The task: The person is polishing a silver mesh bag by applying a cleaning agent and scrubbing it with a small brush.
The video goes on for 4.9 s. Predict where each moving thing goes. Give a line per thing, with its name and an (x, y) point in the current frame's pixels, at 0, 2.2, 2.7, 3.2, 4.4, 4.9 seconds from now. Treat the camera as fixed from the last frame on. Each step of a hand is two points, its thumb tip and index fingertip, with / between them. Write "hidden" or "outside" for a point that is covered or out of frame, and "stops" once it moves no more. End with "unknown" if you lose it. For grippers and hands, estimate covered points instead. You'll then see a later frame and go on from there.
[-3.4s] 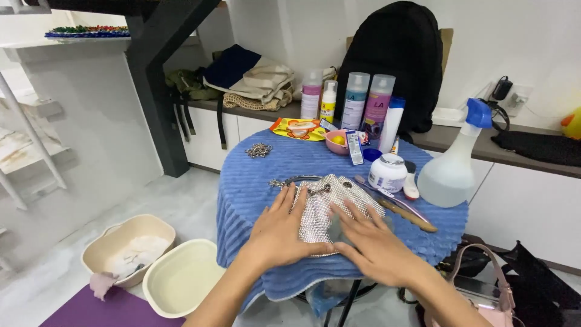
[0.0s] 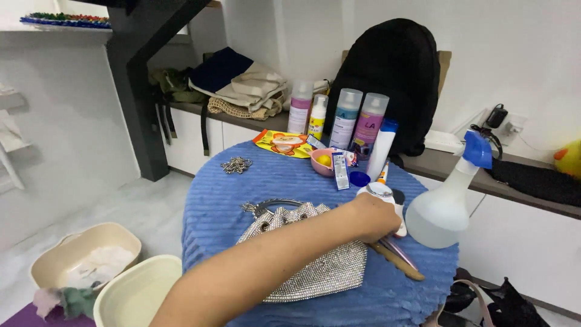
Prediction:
blue and white sachet: (340, 171) (312, 161) (308, 167) (302, 169) (294, 170) (292, 171)
purple and white toothbrush: (392, 246) (392, 246) (392, 246) (392, 246) (337, 172) (333, 174)
left hand: (380, 228)/(387, 233) (309, 164)/(308, 149) (302, 166)/(304, 157) (303, 163)/(303, 158) (302, 160)/(303, 157) (297, 161)/(299, 160)

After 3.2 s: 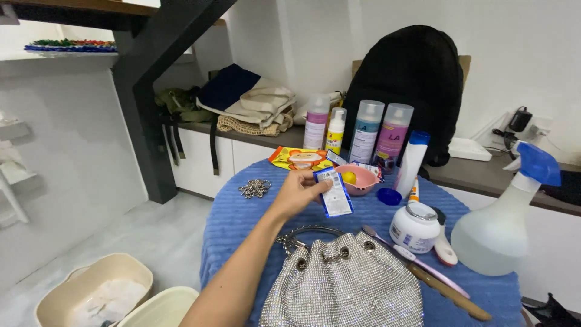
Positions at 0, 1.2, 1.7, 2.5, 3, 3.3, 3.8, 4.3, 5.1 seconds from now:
blue and white sachet: (334, 193) (324, 193) (320, 194) (322, 193) (321, 196) (318, 197) (314, 194) (315, 196) (314, 183)
purple and white toothbrush: (411, 258) (374, 194) (369, 197) (370, 198) (367, 199) (366, 199) (365, 200) (367, 201) (379, 190)
left hand: (333, 185)/(332, 180) (331, 181)/(331, 178) (325, 183)/(327, 181) (317, 176)/(321, 189) (317, 181)/(319, 185) (317, 182)/(319, 181) (322, 182)/(320, 176) (320, 180)/(316, 173) (314, 177)/(314, 168)
right hand: (505, 255)/(500, 250) (385, 205)/(383, 196) (382, 209)/(380, 199) (381, 209)/(379, 200) (378, 209)/(376, 200) (377, 210)/(374, 200) (376, 211)/(374, 201) (380, 212)/(377, 203) (391, 201)/(390, 195)

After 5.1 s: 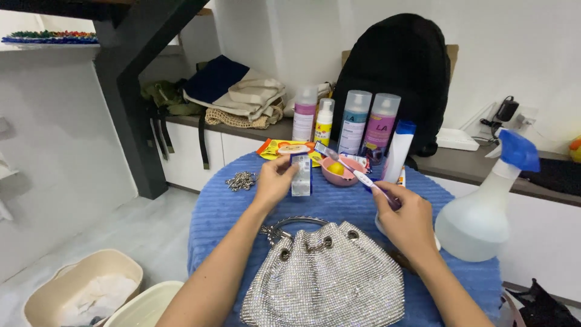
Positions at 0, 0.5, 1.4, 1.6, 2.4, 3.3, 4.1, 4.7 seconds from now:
blue and white sachet: (300, 174) (337, 165) (349, 181) stops
purple and white toothbrush: (365, 180) (382, 164) (344, 166) (320, 168) (317, 208) (313, 203) stops
translucent spray bottle with blue trigger: (478, 212) (478, 212) (478, 212) (478, 212) (484, 207) outside outside (481, 210)
left hand: (300, 167)/(300, 159) (329, 161)/(327, 151) (357, 176)/(354, 181) (326, 165)/(331, 169) (311, 239)/(316, 232) (310, 238)/(315, 229) (310, 240)/(318, 231) (309, 244)/(313, 228)
right hand: (375, 190)/(374, 184) (390, 179)/(390, 173) (359, 199)/(362, 182) (367, 195)/(372, 182) (487, 140)/(490, 145) (398, 285)/(435, 316) (411, 260)/(419, 273) (491, 134)/(493, 148)

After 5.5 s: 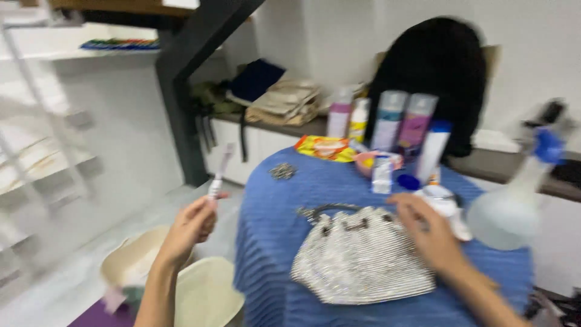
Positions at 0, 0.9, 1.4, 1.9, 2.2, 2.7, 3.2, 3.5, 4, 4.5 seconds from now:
silver rhinestone mesh bag: (361, 257) (361, 257) (361, 257) (361, 257) (361, 257) (361, 257) (353, 238) stops
purple and white toothbrush: (217, 183) (192, 305) outside (153, 303) (283, 201) (460, 196) (399, 229) (394, 236) (398, 233) (401, 250)
left hand: (214, 203)/(228, 198) (186, 314)/(187, 313) outside (148, 315)/(154, 315) (272, 224)/(275, 221) (377, 195)/(369, 180) (345, 204)/(343, 211) (343, 204)/(345, 207) (339, 203)/(343, 203) (338, 202)/(343, 202)
right hand: (397, 210)/(387, 201) (376, 189)/(379, 193) (375, 188)/(371, 189) (403, 191)/(398, 185) (381, 212)/(367, 203) (442, 211)/(432, 218) (423, 246)/(396, 227) (427, 256)/(393, 236) (429, 260)/(396, 234) (443, 266)/(401, 247)

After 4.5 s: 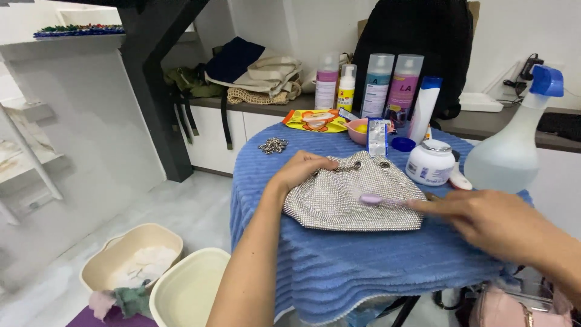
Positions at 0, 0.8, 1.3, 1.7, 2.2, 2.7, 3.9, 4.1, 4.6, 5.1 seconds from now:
purple and white toothbrush: (406, 203) (421, 199) (405, 217) (417, 222) (434, 202) (426, 223) (435, 209) (421, 203) (393, 188) (425, 177)
right hand: (451, 213)/(405, 201) (453, 217)/(418, 204) (438, 228)/(408, 217) (447, 233)/(417, 222) (464, 224)/(429, 212) (458, 236)/(426, 225) (468, 219)/(432, 213) (462, 205)/(425, 201) (411, 168)/(413, 176) (431, 166)/(433, 174)

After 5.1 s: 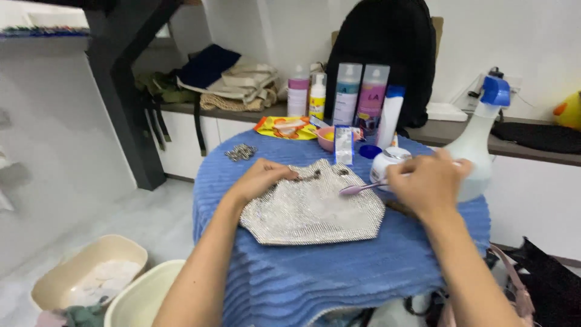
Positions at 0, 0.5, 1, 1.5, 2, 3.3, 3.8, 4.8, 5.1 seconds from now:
purple and white toothbrush: (387, 183) (357, 201) (385, 180) (360, 196) (360, 185) (353, 196) (367, 172) (349, 183) (335, 196)
right hand: (391, 171)/(394, 179) (367, 183)/(371, 191) (392, 170)/(394, 186) (370, 181)/(372, 186) (377, 171)/(379, 178) (363, 173)/(367, 183) (380, 159)/(381, 171) (364, 157)/(367, 171) (346, 170)/(351, 180)

